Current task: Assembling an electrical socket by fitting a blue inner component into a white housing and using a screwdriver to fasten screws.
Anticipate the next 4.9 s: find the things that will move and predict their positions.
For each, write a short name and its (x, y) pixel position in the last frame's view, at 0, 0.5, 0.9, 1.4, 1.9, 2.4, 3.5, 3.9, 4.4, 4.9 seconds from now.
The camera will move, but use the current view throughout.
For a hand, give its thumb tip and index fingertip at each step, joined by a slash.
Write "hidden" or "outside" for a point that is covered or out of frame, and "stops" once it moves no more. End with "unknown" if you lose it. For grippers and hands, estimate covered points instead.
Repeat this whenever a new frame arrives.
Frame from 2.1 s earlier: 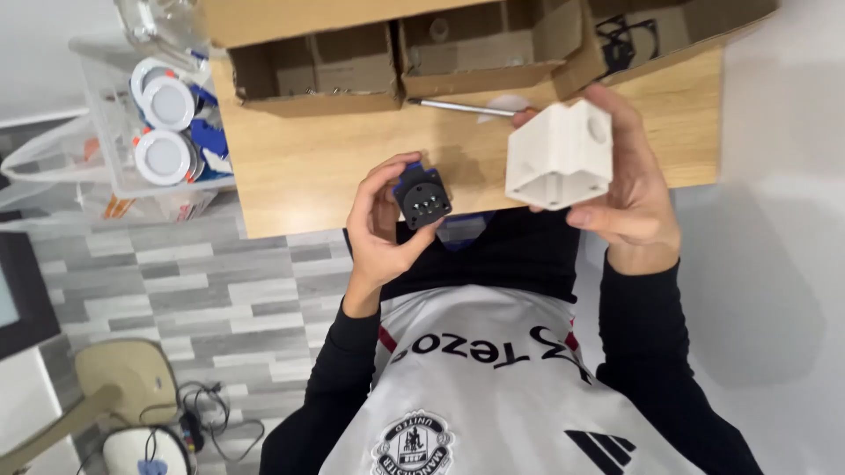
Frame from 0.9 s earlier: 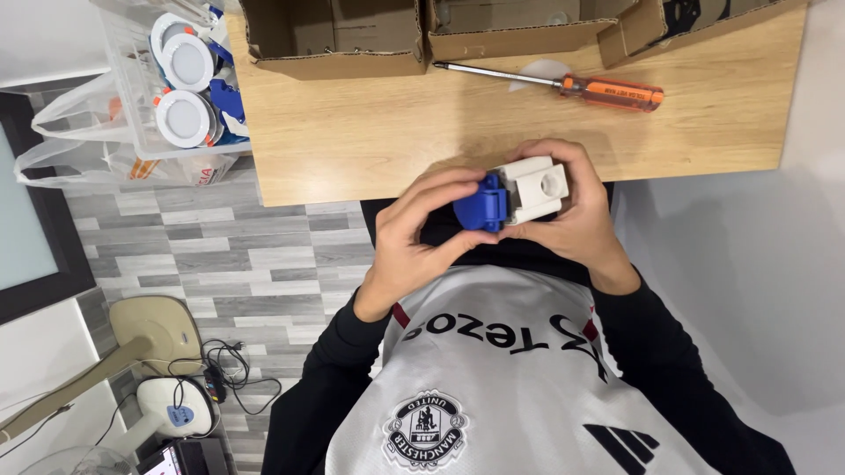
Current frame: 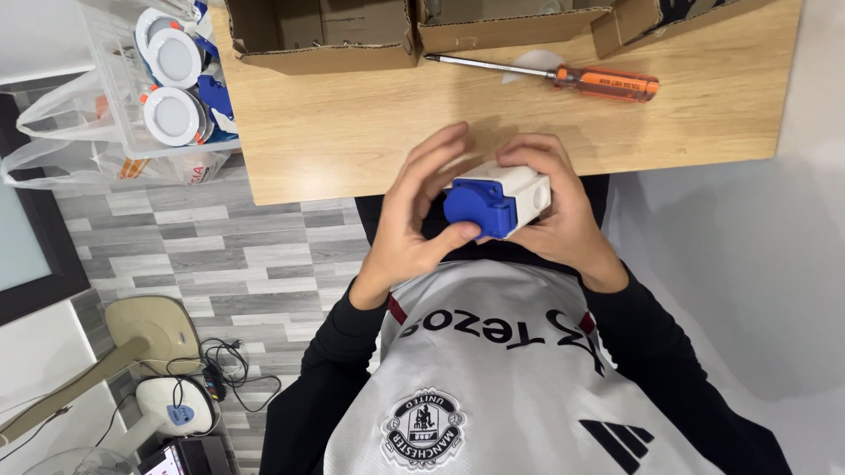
blue socket insert with lid: (479, 208) (487, 216) (488, 208) (466, 170) (458, 137) (463, 138) (458, 150) (467, 173) (479, 190) (500, 208)
white socket housing: (518, 191) (493, 179) (488, 173) (484, 137) (454, 162) (456, 164) (449, 175) (476, 145) (488, 155) (501, 166)
small white plastic plug: hidden hidden hidden hidden hidden hidden (528, 150) (514, 165) (518, 176) hidden
left hand: (483, 226)/(466, 140) (499, 245)/(479, 164) (501, 232)/(473, 164) (478, 186)/(463, 134) (470, 164)/(449, 107) (473, 163)/(457, 112) (467, 174)/(452, 118) (478, 195)/(469, 144) (483, 205)/(484, 169) (493, 208)/(511, 199)
right hand: (479, 227)/(505, 154) (504, 237)/(507, 142) (504, 219)/(497, 142) (487, 173)/(477, 100) (455, 12)/outside outside/(503, 13) (526, 162)/(535, 132) (520, 170)/(522, 151) (519, 183)/(523, 169) (547, 157)/(524, 176)

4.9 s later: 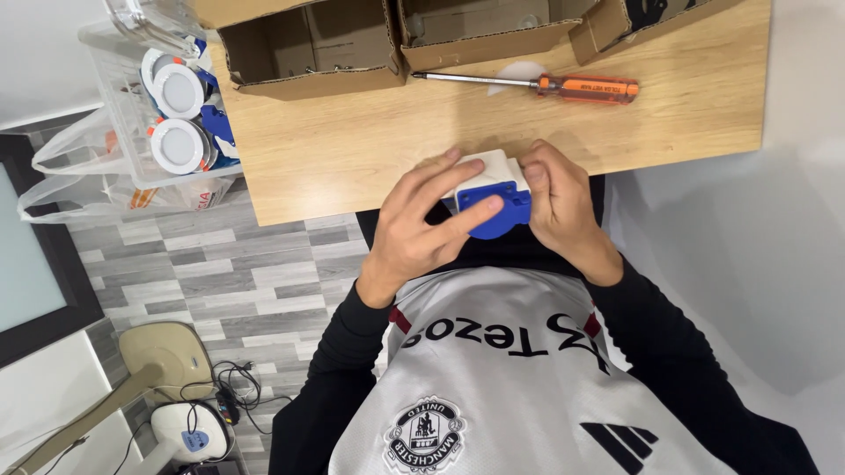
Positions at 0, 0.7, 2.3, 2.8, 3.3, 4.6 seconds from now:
blue socket insert with lid: (494, 211) (483, 171) (481, 165) (482, 165) (491, 157) (477, 177)
white socket housing: (491, 172) (455, 184) (452, 173) (451, 175) (460, 157) (452, 191)
orange-handled screwdriver: (541, 86) (541, 86) hidden (466, 92) (530, 44) (659, 147)
small metal screw: hidden hidden hidden hidden (375, 48) (437, 163)
left hand: (487, 212)/(503, 202) (492, 195)/(480, 150) (461, 161)/(474, 134) (448, 165)/(480, 136) (488, 179)/(480, 130) (440, 174)/(431, 161)
right hand: (537, 160)/(518, 179) (576, 115)/(598, 87) unknown

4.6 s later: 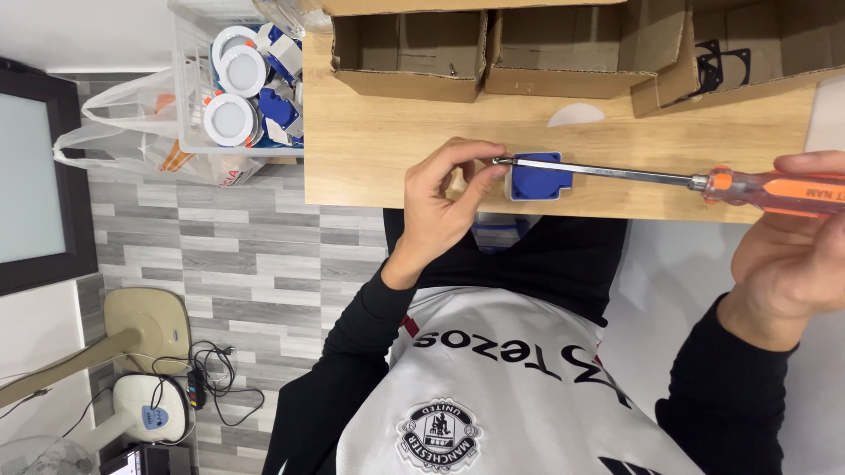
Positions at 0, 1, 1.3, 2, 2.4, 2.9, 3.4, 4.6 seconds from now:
white socket housing: (512, 186) (536, 195) (521, 201) (519, 195) stops
orange-handled screwdriver: (713, 183) (730, 195) (702, 171) (682, 160) (669, 162) (675, 158) (675, 153) (676, 167)
small metal screw: (499, 161) (561, 213) (573, 188) (579, 178) (580, 179) (580, 180) (590, 170) (597, 178)
left hand: (504, 169)/(500, 153) (560, 216)/(558, 156) (537, 208)/(557, 163) (546, 212)/(557, 165) stops
right hand: outside/(787, 173) outside/(795, 139) (800, 181)/(748, 118) (740, 164)/(706, 131) (686, 184)/(659, 103) (609, 165)/(741, 99) (699, 182)/(771, 64) (659, 203)/(731, 94)

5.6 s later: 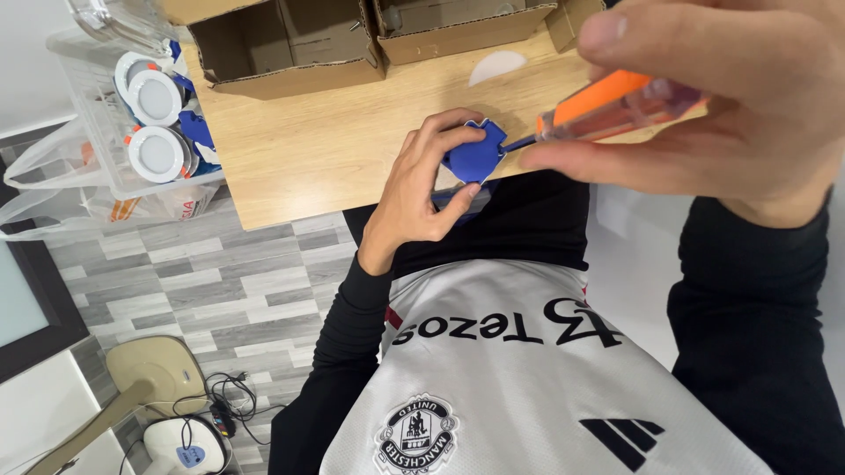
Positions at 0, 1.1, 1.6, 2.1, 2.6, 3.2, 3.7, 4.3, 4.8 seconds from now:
orange-handled screwdriver: (570, 121) (572, 123) (569, 127) (573, 128) (565, 142) (565, 137) (569, 129) (564, 135) (636, 107)
small metal screw: (500, 150) (502, 149) (500, 149) (502, 148) (502, 149) (500, 148) (501, 147) (502, 142) (499, 124)
left hand: (479, 183)/(483, 136) (479, 193)/(484, 137) (480, 193)/(483, 135) (480, 192)/(484, 134) (482, 192)/(483, 135) (480, 193)/(482, 134) (482, 189)/(481, 136) (488, 188)/(479, 134) (495, 176)/(469, 123)
right hand: (528, 157)/(601, 36) (510, 160)/(611, 30) (595, 144)/(600, 32) (495, 180)/(620, 44) (581, 174)/(588, 91) (618, 135)/(584, 75) (542, 166)/(596, 74) (602, 90)/(556, 125) (665, 124)/(666, 123)

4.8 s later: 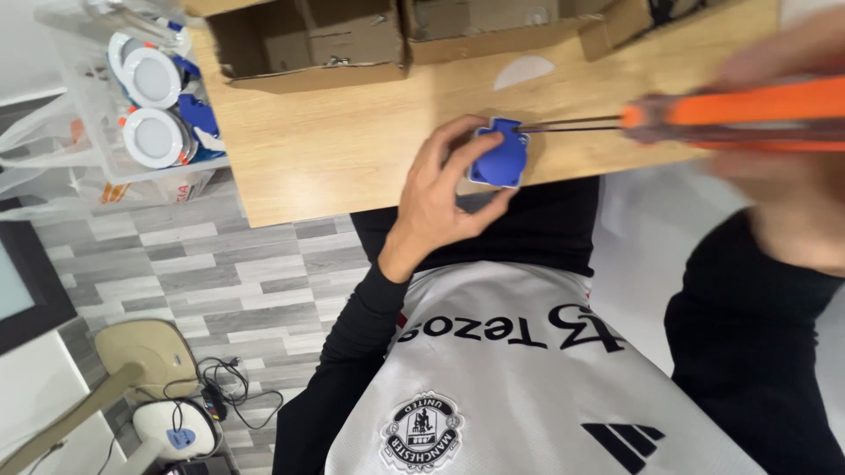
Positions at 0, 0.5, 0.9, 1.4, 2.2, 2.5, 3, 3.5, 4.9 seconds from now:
blue socket insert with lid: (499, 154) (511, 150) (521, 152) (507, 165) (507, 165) (507, 165) (507, 165) (507, 165) (513, 182)
white socket housing: (473, 177) (477, 153) (486, 152) (480, 172) (480, 172) (480, 172) (480, 172) (480, 172) (482, 198)
orange-handled screwdriver: (654, 120) (589, 44) (431, 2) (558, 35) (670, 190) (688, 194) (676, 186) (687, 184) (655, 185)
small metal screw: (523, 139) hidden hidden hidden hidden hidden hidden hidden (518, 156)
small metal screw: hidden hidden outside (372, 35) (445, 192) (451, 196) (445, 197) (484, 202) (544, 197)
left hand: (514, 189)/(494, 136) (518, 179)/(508, 130) (524, 180)/(514, 135) (516, 203)/(488, 134) (463, 200)/(448, 183) (459, 204)/(439, 200) (453, 204)/(435, 203) (512, 244)/(489, 206) (523, 214)/(530, 174)
right hand: (682, 139)/(683, 138) (659, 114)/(636, 71) (495, 48)/outside (711, 82)/(667, 6) outside/(773, 151) outside/(791, 142) (839, 202)/(790, 140) (828, 189)/(771, 122) (673, 192)/(682, 143)

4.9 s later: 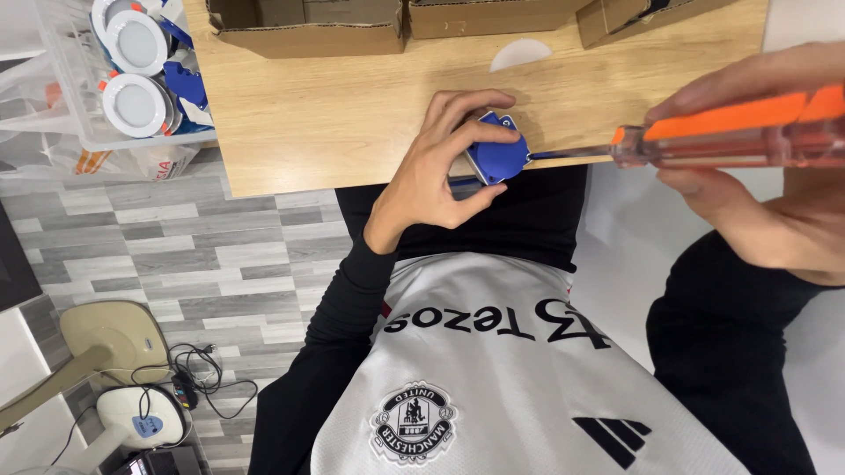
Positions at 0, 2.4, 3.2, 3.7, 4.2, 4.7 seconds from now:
orange-handled screwdriver: (640, 145) (635, 148) (631, 156) (629, 159) (626, 160) (621, 168)
right hand: (658, 152)/(669, 100) (604, 163)/(743, 120) (591, 164)/(718, 78) (719, 152)/(619, 117) (571, 180)/(710, 176) (679, 147)/(609, 153)

